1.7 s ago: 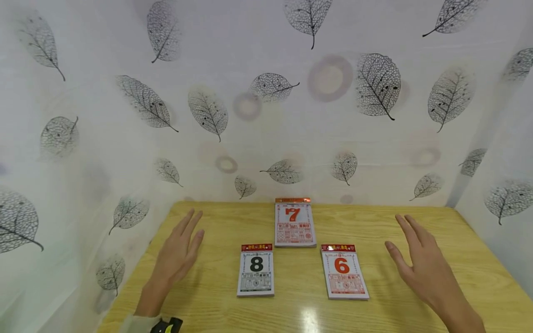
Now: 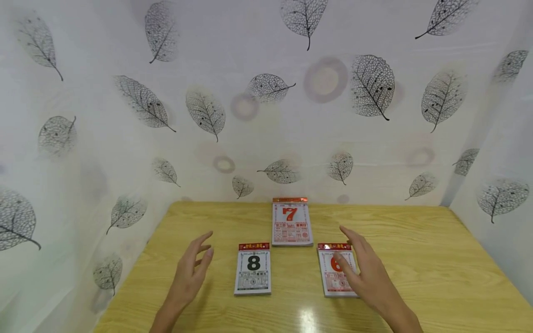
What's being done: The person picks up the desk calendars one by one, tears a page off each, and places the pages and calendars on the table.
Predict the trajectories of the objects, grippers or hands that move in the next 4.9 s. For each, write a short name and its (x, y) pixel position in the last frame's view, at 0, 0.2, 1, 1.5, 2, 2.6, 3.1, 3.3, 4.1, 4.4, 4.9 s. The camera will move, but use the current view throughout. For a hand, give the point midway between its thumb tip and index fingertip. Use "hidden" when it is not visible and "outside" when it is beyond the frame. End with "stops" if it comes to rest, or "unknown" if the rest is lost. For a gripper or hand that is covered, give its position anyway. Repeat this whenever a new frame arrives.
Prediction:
small tear-off calendar with red header: (253, 269) (253, 269) (253, 269) (253, 269) (253, 269) (253, 269) (253, 269) (254, 268) (256, 266) (260, 264) (265, 261)
calendar page with black number 8: (253, 271) (253, 271) (253, 271) (253, 271) (253, 271) (253, 271) (253, 271) (254, 270) (256, 268) (260, 265) (265, 264)
left hand: (211, 241) (213, 243) (225, 254) (233, 259) (235, 266) (239, 273) (240, 274) (240, 273) (243, 268) (247, 262) (251, 259)
right hand: (338, 241) (331, 245) (295, 254) (282, 261) (269, 272) (262, 276) (264, 273) (264, 273) (267, 267) (271, 260) (277, 259)

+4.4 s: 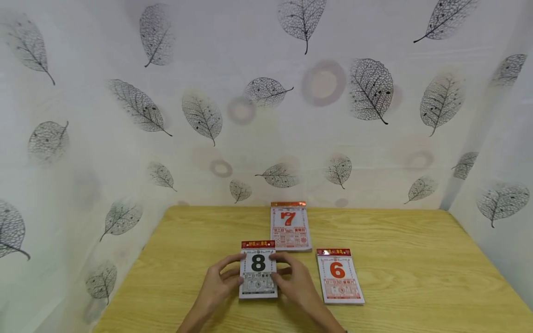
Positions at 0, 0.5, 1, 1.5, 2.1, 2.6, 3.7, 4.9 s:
small tear-off calendar with red header: (258, 270) (263, 268) (270, 265) (280, 262) (293, 255) (302, 253) (307, 248) (302, 249)
calendar page with black number 8: (258, 272) (263, 270) (270, 268) (281, 264) (293, 258) (302, 255) (307, 251) (302, 252)
left hand: (244, 269) (249, 265) (256, 262) (266, 258) (276, 251) (283, 239) (290, 230) (286, 230)
right hand: (269, 267) (275, 265) (283, 264) (295, 260) (308, 254) (318, 251) (321, 251) (298, 275)

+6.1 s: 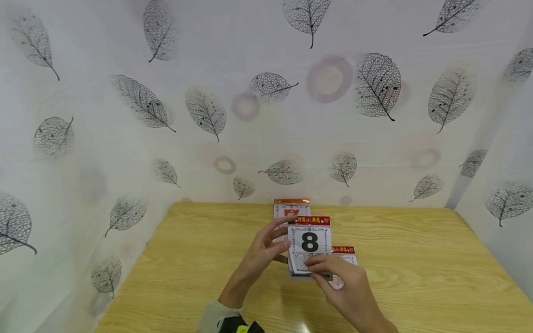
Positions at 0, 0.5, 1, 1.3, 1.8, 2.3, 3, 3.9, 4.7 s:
calendar page with black number 8: (310, 250) (309, 244) (310, 236) (318, 235) (319, 235) (322, 231) (329, 228) (335, 230) (344, 227)
right hand: (308, 273) (314, 259) (325, 237) (324, 235) (323, 237) (330, 232) (339, 227) (346, 226) (358, 223)

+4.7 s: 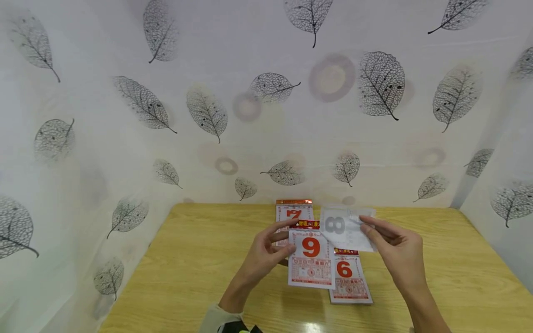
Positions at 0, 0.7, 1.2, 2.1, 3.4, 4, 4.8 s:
small tear-off calendar with red header: (311, 254) (313, 256) (301, 252) (241, 266) (198, 284) (192, 283) (191, 280)
calendar page with black number 8: (347, 228) (352, 229) (366, 221) (327, 242) (248, 257) (236, 272) (234, 278)
left hand: (295, 235) (297, 236) (285, 232) (228, 244) (191, 263) stops
right hand: (362, 225) (369, 224) (384, 220) (342, 229) (245, 267) (230, 291) (227, 303)

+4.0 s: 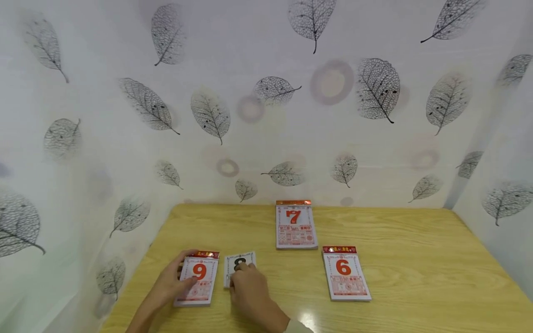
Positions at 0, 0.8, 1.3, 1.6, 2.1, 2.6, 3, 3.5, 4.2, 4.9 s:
left hand: (197, 266) (193, 266) (194, 262) (197, 254) (218, 244) (231, 236) (243, 233) (258, 225) (270, 215) (275, 214)
right hand: (232, 290) (230, 301) (230, 290) (238, 280) (256, 265) (276, 255) (289, 247) (303, 235) (312, 221) (313, 221)

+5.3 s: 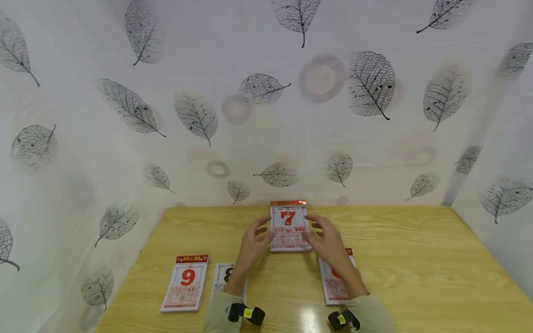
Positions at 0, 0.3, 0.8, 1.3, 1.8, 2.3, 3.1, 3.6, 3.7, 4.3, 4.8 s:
left hand: (272, 227) (274, 231) (275, 237) (275, 239) (276, 239) (275, 230) (268, 222) stops
right hand: (304, 227) (303, 230) (304, 235) (305, 236) (305, 236) (305, 232) (304, 222) (308, 221) (308, 220) (314, 223) (317, 234)

